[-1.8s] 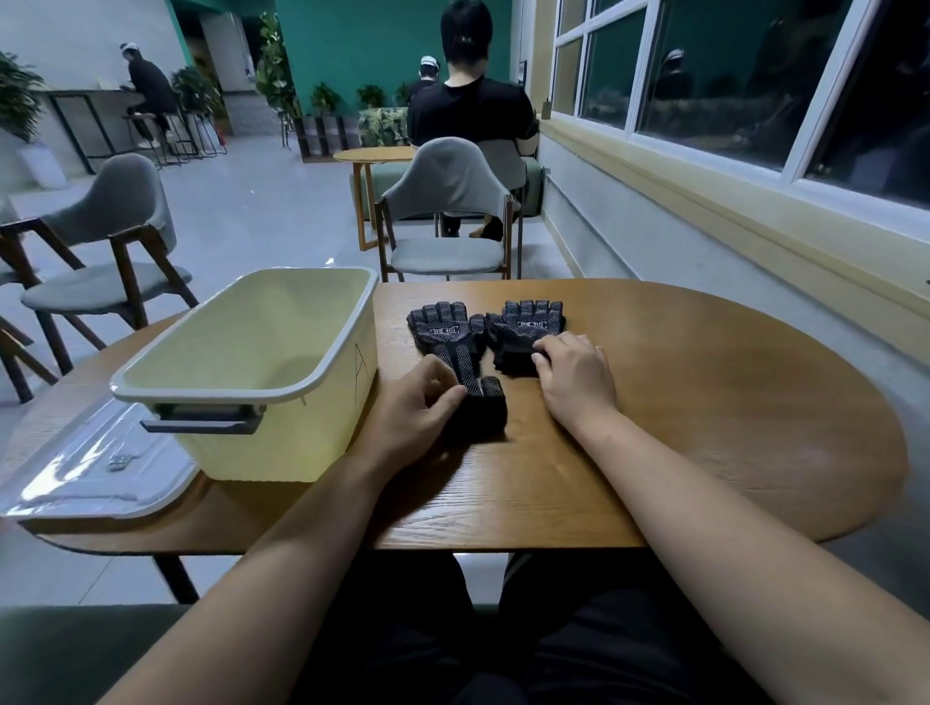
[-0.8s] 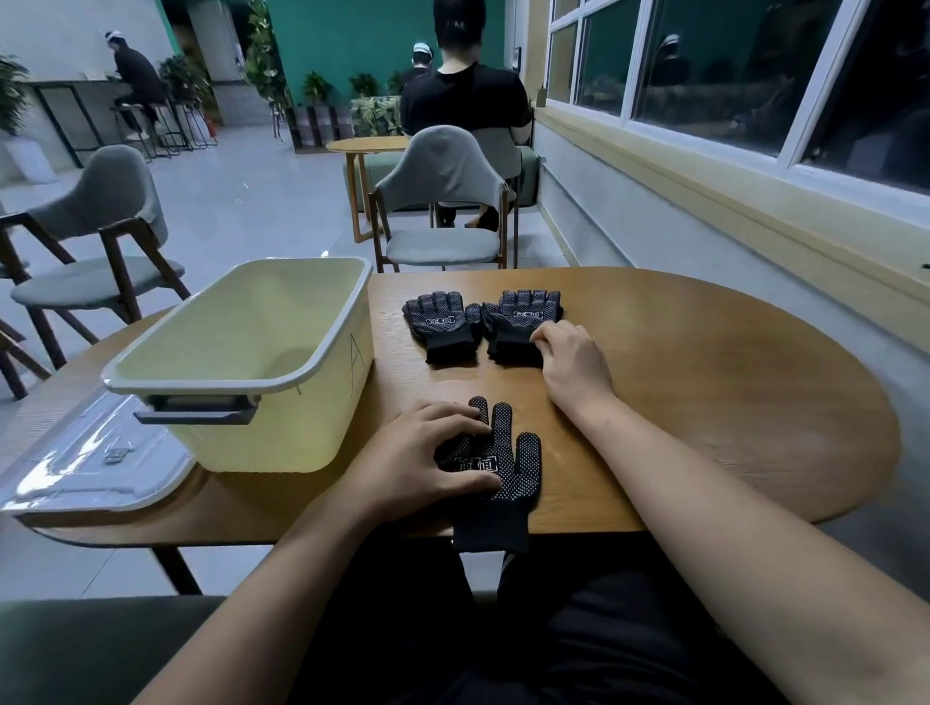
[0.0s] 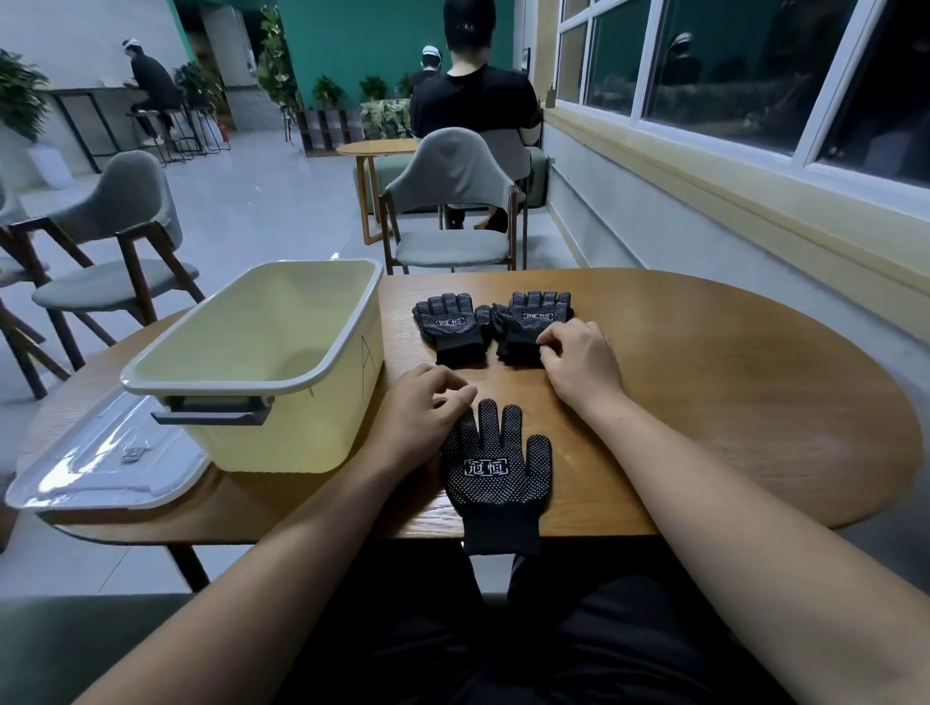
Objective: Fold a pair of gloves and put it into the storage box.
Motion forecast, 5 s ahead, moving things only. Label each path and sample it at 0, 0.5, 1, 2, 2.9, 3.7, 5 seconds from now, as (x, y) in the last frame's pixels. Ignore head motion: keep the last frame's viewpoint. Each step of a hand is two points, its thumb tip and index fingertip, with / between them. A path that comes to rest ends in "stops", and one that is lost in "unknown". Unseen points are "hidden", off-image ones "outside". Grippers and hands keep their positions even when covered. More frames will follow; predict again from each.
black dotted knit glove: (530, 321) (526, 327) (502, 364) (518, 345) (497, 422) (497, 458) (495, 460)
left hand: (471, 387)/(469, 390) (477, 359)/(472, 351) (500, 368)/(481, 366) (508, 327)/(510, 316) (495, 474)/(490, 458) (495, 537)/(502, 515) (489, 549)/(483, 543)
right hand: (548, 347)/(541, 346) (560, 320)/(559, 322) (505, 357)/(504, 358) (560, 308)/(485, 345) (518, 325)/(461, 379) (516, 335)/(469, 378) (524, 329)/(479, 367)

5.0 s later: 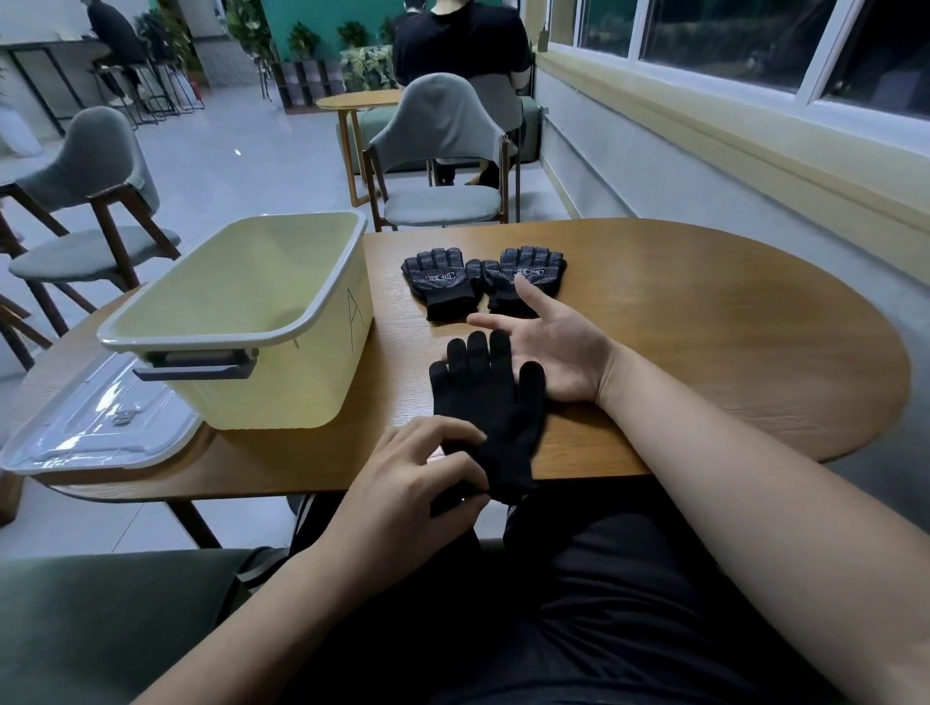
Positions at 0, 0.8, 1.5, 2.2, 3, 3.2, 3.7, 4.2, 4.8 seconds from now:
black dotted knit glove: (487, 408) (491, 415) (479, 404) (480, 389) (477, 386) (476, 385) (469, 380) stops
left hand: (482, 492)/(476, 487) (485, 424)/(488, 380) (476, 402)/(471, 367) (477, 396)/(472, 356) (479, 463)/(469, 439) (475, 455)/(477, 434) (479, 440)/(477, 422) (473, 426)/(482, 416) (475, 436)/(479, 420)
right hand: (514, 277)/(470, 319) (505, 367)/(491, 348) (494, 387)/(483, 368) (482, 457)/(483, 427) (486, 452)/(484, 430) (486, 454)/(480, 432) (496, 430)/(499, 425) (499, 419)/(501, 421) (508, 425)/(497, 423)

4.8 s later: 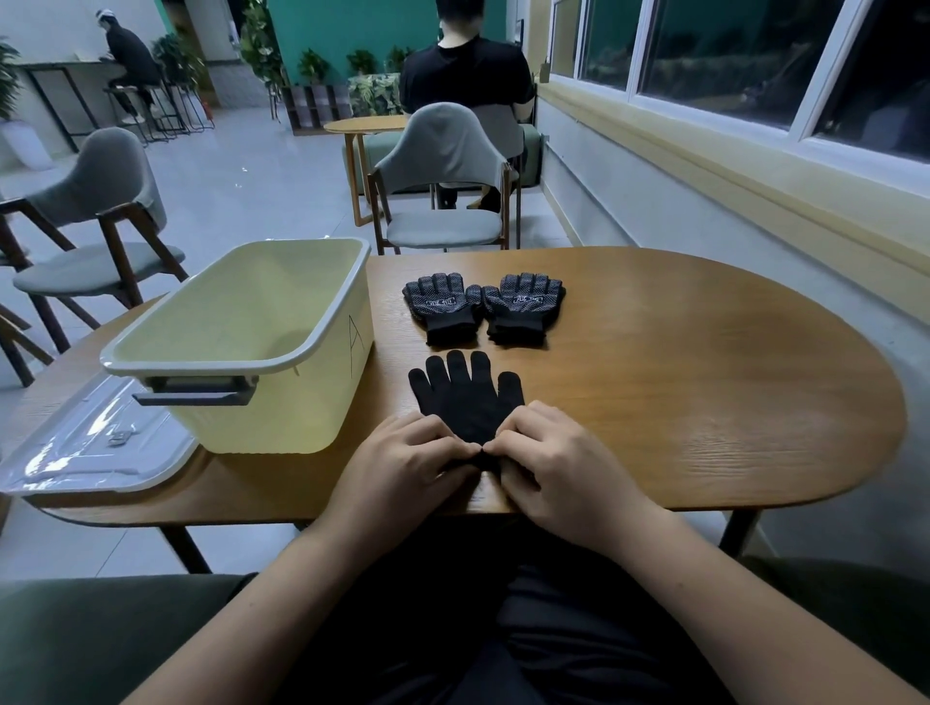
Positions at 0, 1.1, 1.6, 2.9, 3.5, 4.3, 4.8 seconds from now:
left hand: (474, 466)/(477, 449) (468, 428)/(465, 428) (459, 433)/(467, 426) (463, 427)/(461, 425) (456, 437)/(467, 415) (455, 428)/(460, 421) (458, 445)/(464, 414)
right hand: (507, 456)/(495, 453) (496, 423)/(501, 427) (500, 418)/(495, 419) (499, 426)/(491, 427) (489, 437)/(486, 419) (481, 444)/(481, 426) (486, 430)/(487, 415)

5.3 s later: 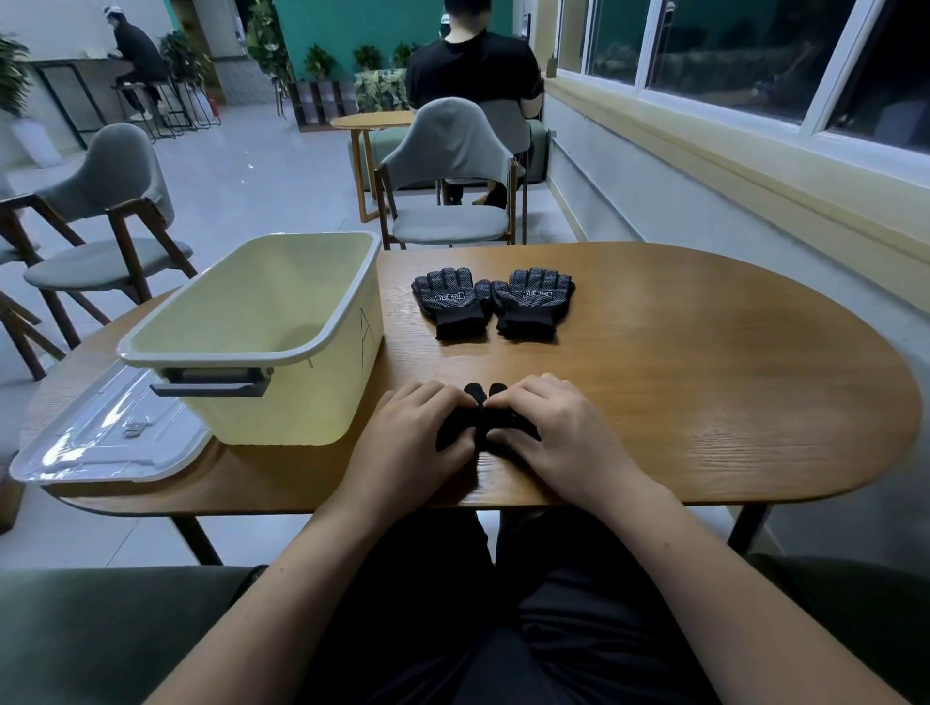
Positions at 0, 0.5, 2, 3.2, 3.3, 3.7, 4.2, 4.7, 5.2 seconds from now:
black dotted knit glove: (481, 419) (484, 417) (487, 411) (312, 220) (307, 220) (319, 251) (341, 320) (334, 317) (311, 317)
black dotted knit glove: (481, 416) (484, 415) (487, 408) (313, 218) (307, 218) (319, 250) (341, 318) (334, 316) (311, 315)
left hand: (471, 432)/(472, 409) (476, 421)/(479, 400) (472, 421)/(472, 377) (314, 244)/(323, 220) (311, 245)/(320, 220) (314, 277)/(331, 249) (315, 319)/(322, 300) (318, 319)/(315, 296) (367, 220)/(372, 188)
right hand: (494, 430)/(493, 405) (497, 417)/(497, 404) (503, 423)/(498, 386) (330, 237)/(335, 219) (326, 236)/(328, 219) (336, 253)/(338, 243) (338, 239)/(339, 238) (345, 234)/(346, 234) (419, 244)/(422, 243)

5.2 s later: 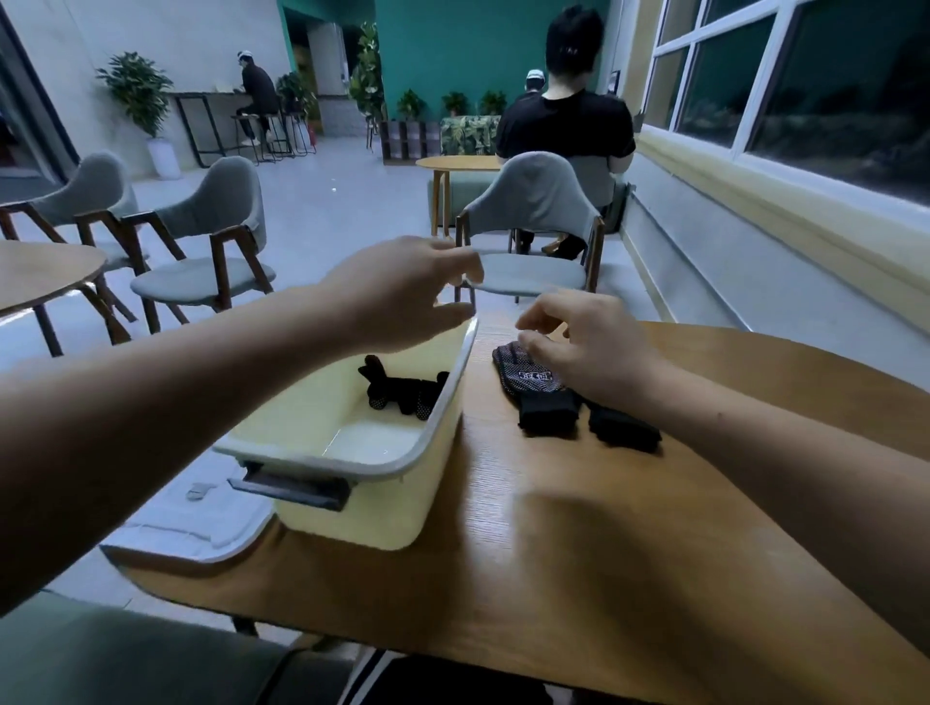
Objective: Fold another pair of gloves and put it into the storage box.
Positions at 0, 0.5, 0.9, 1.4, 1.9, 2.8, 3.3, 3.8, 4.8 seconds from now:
black dotted knit glove: (538, 385) (545, 384) (552, 382) (550, 394) (555, 409) (606, 527) (594, 546) (642, 621) (658, 650)
black dotted knit glove: (622, 423) (622, 423) (637, 394) stops
left hand: (476, 308)/(483, 272) (650, 415)/(641, 393) (562, 422)/(565, 393) (539, 414)/(546, 411) (532, 401)/(534, 403) (561, 475)/(564, 472) (579, 512)/(563, 475) (611, 555)/(597, 519) (611, 461)/(605, 431)
right hand: (525, 334)/(526, 332) (642, 400)/(638, 400) (633, 428)/(636, 418) (642, 426)/(637, 421) (588, 450)/(574, 423) (592, 457)/(568, 411) (595, 453)/(568, 417) (645, 427)/(639, 412) (633, 425)/(635, 423)

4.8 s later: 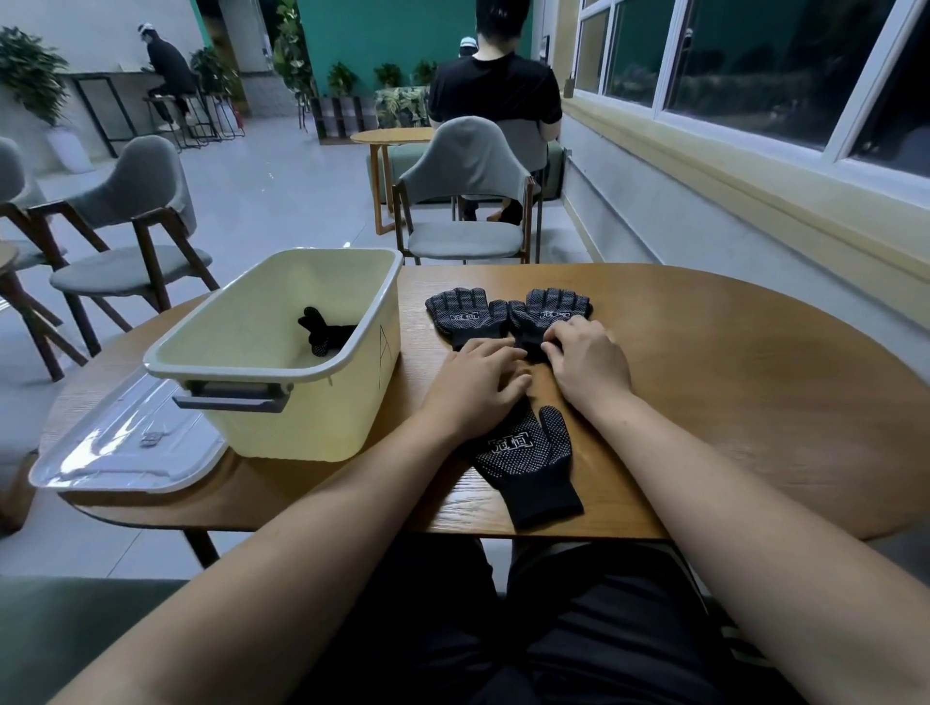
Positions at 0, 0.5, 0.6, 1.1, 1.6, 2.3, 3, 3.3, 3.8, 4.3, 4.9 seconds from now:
black dotted knit glove: (546, 317) (547, 317) (547, 317) (538, 327) (551, 312) (484, 314) (537, 342) (521, 367) (513, 411) (513, 431) (515, 439)
left hand: (528, 374)/(525, 352) (533, 377)/(531, 356) (534, 378)/(531, 357) (536, 379)/(530, 356) (503, 335)/(504, 322) (489, 268)/(497, 263) (536, 343)/(523, 337) (534, 409)/(523, 401) (535, 474)/(530, 465) (534, 502)/(534, 492) (538, 522)/(529, 510)
right hand: (548, 345)/(551, 344) (542, 345)/(548, 345) (543, 344)/(548, 345) (561, 331)/(565, 309) (587, 290)/(581, 299) (543, 235)/(496, 284) (559, 282)/(468, 336) (551, 292)/(472, 342) (533, 309)/(468, 368) (534, 315)/(469, 372) (533, 316)/(467, 376)

